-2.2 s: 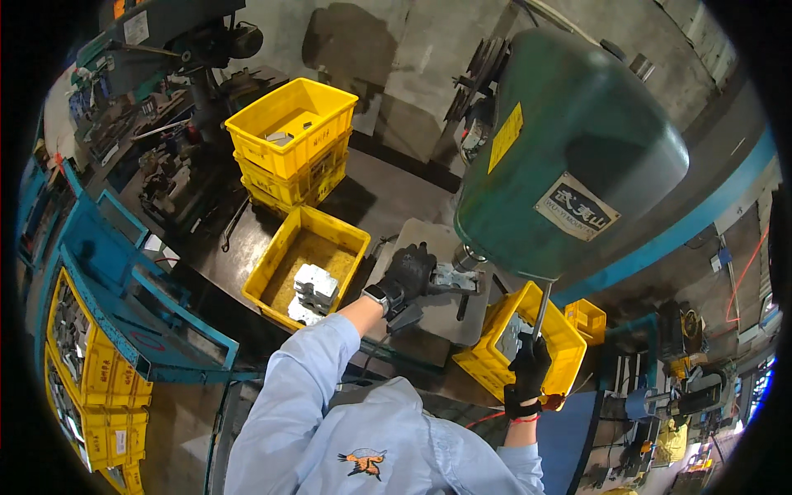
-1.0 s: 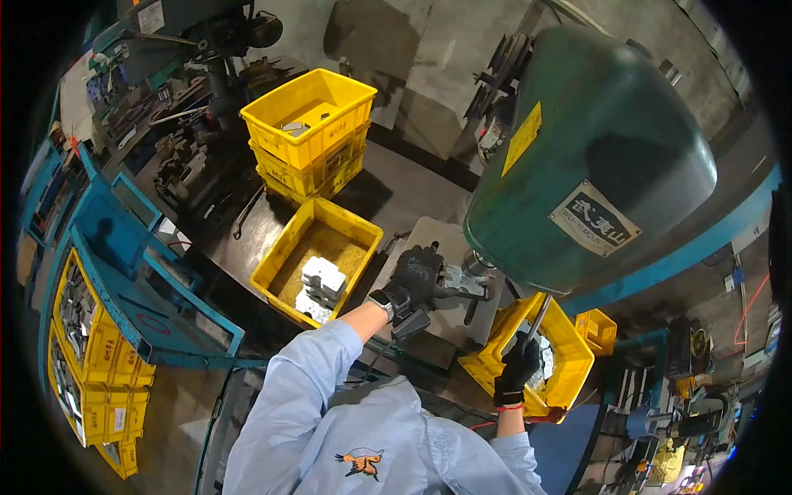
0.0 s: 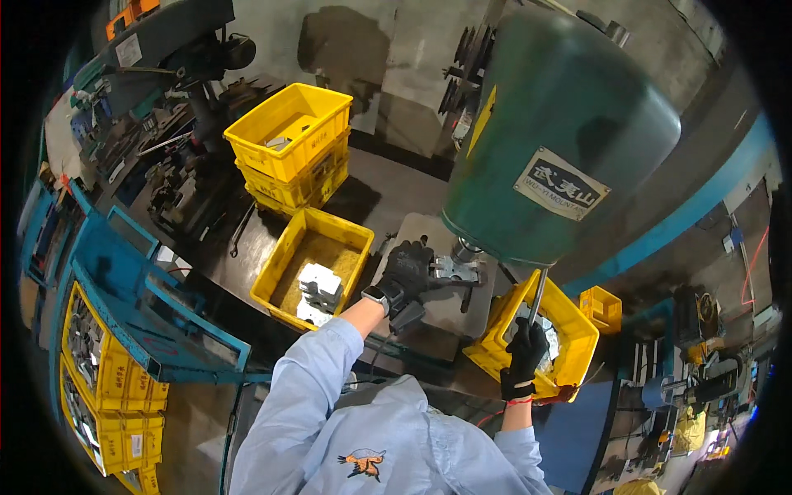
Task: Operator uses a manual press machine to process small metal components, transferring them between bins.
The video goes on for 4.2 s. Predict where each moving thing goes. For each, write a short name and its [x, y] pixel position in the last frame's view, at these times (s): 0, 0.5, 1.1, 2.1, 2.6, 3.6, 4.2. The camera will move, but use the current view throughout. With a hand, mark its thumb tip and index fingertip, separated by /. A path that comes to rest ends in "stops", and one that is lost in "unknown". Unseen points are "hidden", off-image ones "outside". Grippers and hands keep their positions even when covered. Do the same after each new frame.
right hand: [522, 323]/[518, 323] [527, 330]/[521, 327] [539, 339]/[532, 333] [520, 322]/[517, 327] stops

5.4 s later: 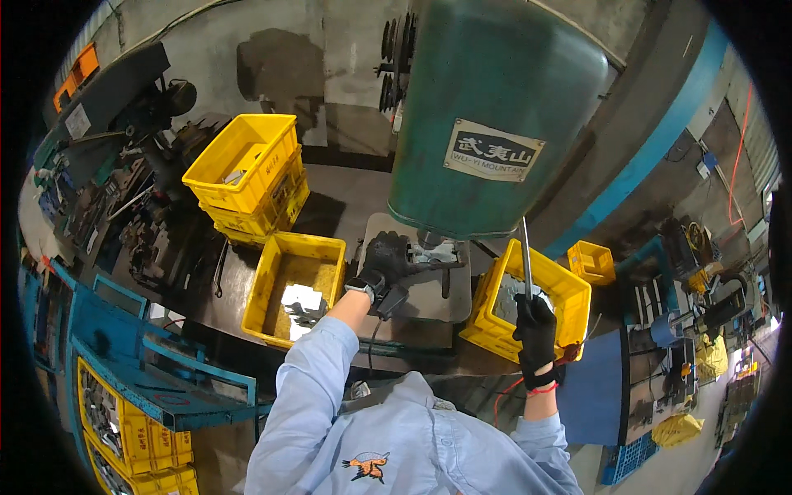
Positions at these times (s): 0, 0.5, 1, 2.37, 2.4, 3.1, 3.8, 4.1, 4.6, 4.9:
steel press lever with black knob: [526, 255] [519, 255] [515, 258] [475, 213] [476, 213] [485, 219] [505, 229] [503, 228] [508, 229] [504, 233]
dark metal jig with handle: [428, 264] [426, 262] [428, 262] [408, 256] [408, 256] [405, 257] [416, 258] stops
shiny metal plate: [433, 254] [430, 254] [431, 253] [410, 244] [410, 244] [412, 242] [423, 247] stops
left hand: [421, 268]/[404, 249] [417, 264]/[401, 244] [414, 264]/[400, 250] [414, 238]/[408, 231] [414, 238]/[407, 231] [400, 248]/[394, 239] [405, 263]/[393, 245] [410, 267]/[394, 246] [414, 267]/[401, 240] [412, 265]/[400, 241]
right hand: [520, 301]/[515, 303] [510, 300]/[509, 305] [506, 298]/[504, 304] [466, 285]/[479, 271] [468, 285]/[480, 271] [482, 288]/[479, 286] [500, 298]/[501, 304] [496, 303]/[499, 300] [506, 306]/[507, 305] [497, 307]/[498, 306]

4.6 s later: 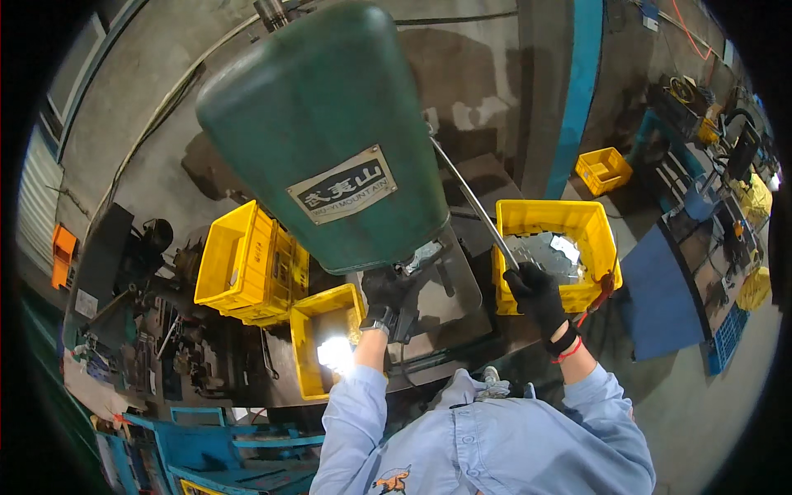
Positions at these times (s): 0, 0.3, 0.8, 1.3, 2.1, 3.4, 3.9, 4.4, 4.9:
steel press lever with black knob: [474, 203] [476, 207] [469, 206] [467, 206] [467, 205] [490, 219] [495, 217] [496, 222] [497, 223]
dark metal jig with handle: [418, 267] [419, 265] [418, 266] [423, 266] [421, 265] [418, 267] [417, 272] [413, 280] [410, 281]
shiny metal plate: [421, 256] [422, 255] [423, 256] [426, 257] [425, 254] [421, 255] [417, 261] [413, 270] [410, 272]
left hand: [416, 278]/[394, 260] [416, 277]/[394, 261] [413, 276]/[392, 263] [417, 279]/[398, 263] [418, 276]/[395, 261] [422, 269]/[399, 258] [415, 282]/[392, 273] [413, 289]/[387, 262] [413, 295]/[386, 275]

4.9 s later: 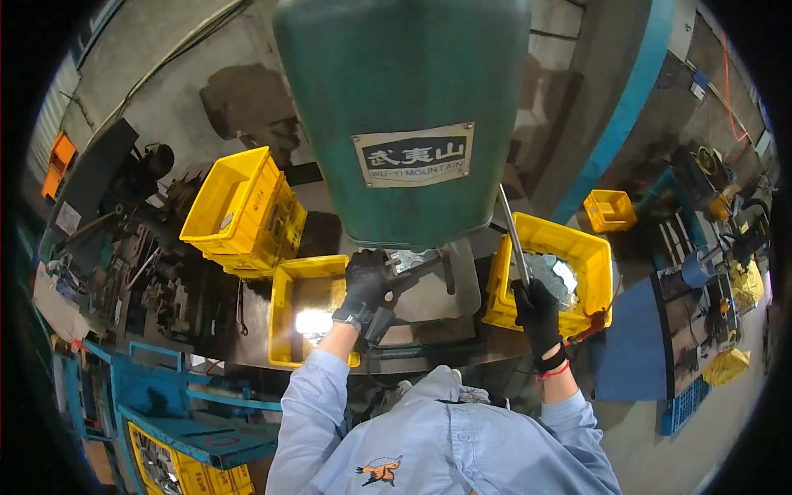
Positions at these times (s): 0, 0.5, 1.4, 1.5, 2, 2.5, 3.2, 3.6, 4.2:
left hand: [410, 283]/[387, 256] [417, 281]/[391, 255] [415, 284]/[396, 265] [416, 282]/[396, 264] [415, 284]/[389, 267] [412, 277]/[385, 261] [407, 272]/[387, 258] [407, 275]/[387, 258] [391, 278]/[374, 265]
right hand: [515, 291]/[515, 290] [513, 291]/[513, 292] [503, 279]/[504, 282] [503, 279]/[504, 281] [500, 275]/[501, 276] [506, 279]/[506, 284] [514, 282]/[511, 284] [517, 283]/[514, 285] [527, 285]/[524, 288]

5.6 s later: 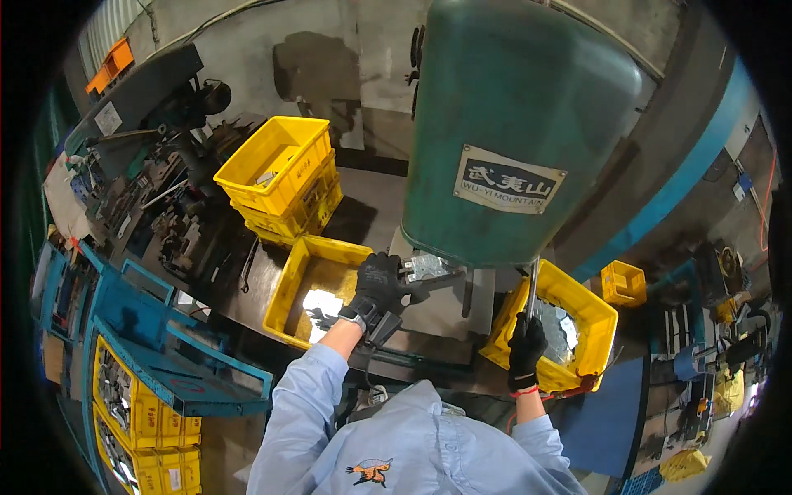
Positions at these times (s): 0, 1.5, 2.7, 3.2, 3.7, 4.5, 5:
steel press lever with black knob: [533, 286] [540, 281] [557, 288] stops
dark metal jig with handle: [427, 280] [423, 279] [425, 283] [439, 308] stops
shiny metal plate: [428, 267] [427, 265] [431, 266] [447, 294] [440, 297] hidden hidden
shiny metal plate: hidden hidden hidden hidden hidden [331, 306] [399, 315]
left hand: [413, 284]/[397, 269] [410, 296]/[396, 271] [420, 291]/[398, 270] [440, 317]/[419, 292] [349, 315]/[339, 282] [324, 302]/[324, 301] [388, 322]/[387, 306]
right hand: [520, 317]/[518, 326] [526, 322]/[524, 325] [562, 351]/[556, 328] [549, 347]/[536, 322] [452, 314]/[448, 283] [546, 331]/[549, 319] [471, 349]/[475, 323]

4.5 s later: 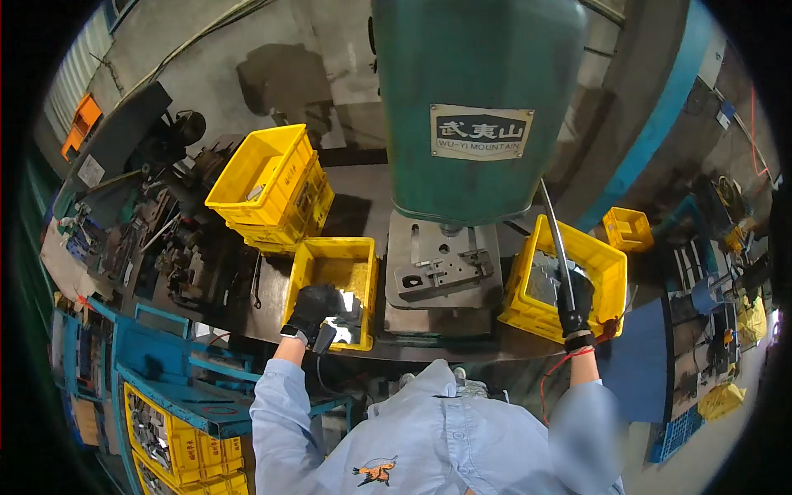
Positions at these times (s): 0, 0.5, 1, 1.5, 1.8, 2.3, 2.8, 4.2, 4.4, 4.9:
steel press lever with black knob: [557, 240] [557, 240] [557, 240] [557, 240] [557, 240] [556, 233] [545, 236] stops
shiny metal plate: [344, 302] [411, 295] [463, 280] [453, 272] [451, 265] [435, 256] stops
left hand: [336, 300]/[335, 298] [402, 304]/[397, 289] [464, 301]/[449, 268] [447, 290]/[424, 256] [443, 284]/[423, 262] [415, 274]/[404, 265] [429, 280]/[408, 261] [438, 281]/[408, 261] [437, 280]/[408, 263] [431, 281]/[407, 264]
right hand: [559, 284]/[559, 272] [488, 315]/[486, 288] [480, 290]/[475, 278] [478, 274]/[478, 258] [482, 260]/[481, 247] [566, 282]/[556, 265] [539, 279]/[534, 277] [530, 272]/[527, 268] [528, 273]/[526, 267] [538, 274]/[533, 272]

